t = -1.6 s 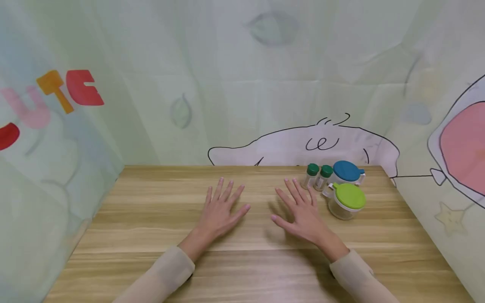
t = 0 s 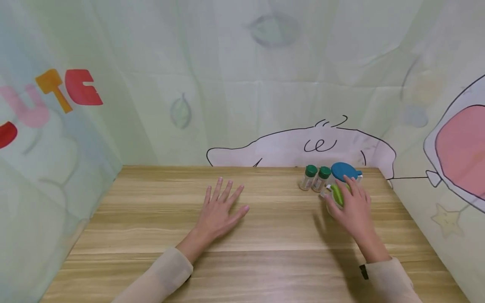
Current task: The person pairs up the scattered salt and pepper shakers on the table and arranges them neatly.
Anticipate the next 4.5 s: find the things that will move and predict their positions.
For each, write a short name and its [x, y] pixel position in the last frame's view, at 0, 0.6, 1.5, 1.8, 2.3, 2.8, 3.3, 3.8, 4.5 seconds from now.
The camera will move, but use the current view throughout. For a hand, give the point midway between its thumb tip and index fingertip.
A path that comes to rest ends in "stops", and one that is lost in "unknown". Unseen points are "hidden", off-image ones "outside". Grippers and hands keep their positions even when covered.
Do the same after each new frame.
left hand: [236, 196] [236, 196] [242, 193] [252, 191] [268, 186] [285, 183] [301, 182] [304, 179] [306, 174]

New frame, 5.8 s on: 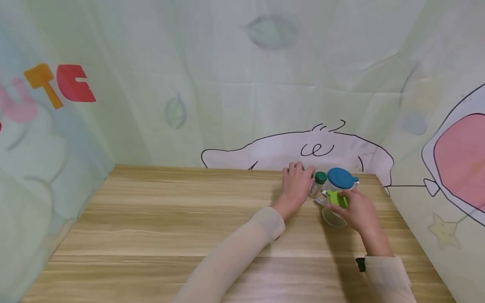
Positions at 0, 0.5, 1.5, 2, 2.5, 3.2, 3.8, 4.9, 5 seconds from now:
small clear shaker with dark green cap: [308, 176] [309, 176] [293, 177] [269, 179] [247, 181] [215, 181] [204, 186] [200, 189] [200, 189]
left hand: [304, 175] [304, 175] [289, 172] [267, 174] [244, 172] [212, 173] [201, 178] [196, 181] [196, 182]

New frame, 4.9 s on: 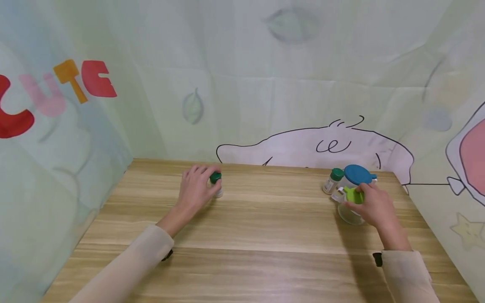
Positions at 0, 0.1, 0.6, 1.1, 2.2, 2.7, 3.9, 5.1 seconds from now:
clear seasoning jar with lime green lid: [354, 204] [354, 204] [353, 204] [353, 204] [354, 204] [355, 203] [350, 208] [305, 203]
left hand: [213, 176] [212, 176] [210, 178] [207, 184] [208, 187] [209, 184] stops
right hand: [340, 197] [339, 197] [339, 197] [339, 197] [342, 195] [344, 194] [337, 197] [290, 191]

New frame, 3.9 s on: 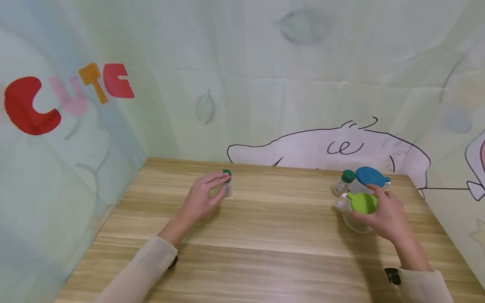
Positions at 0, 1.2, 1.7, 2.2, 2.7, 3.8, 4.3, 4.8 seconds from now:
clear seasoning jar with lime green lid: [362, 210] [315, 204] [298, 199] [284, 197] [267, 197] [249, 194] [246, 191] [245, 190]
right hand: [348, 199] [301, 192] [284, 189] [271, 187] [253, 188] [234, 187] [231, 186] [229, 185]

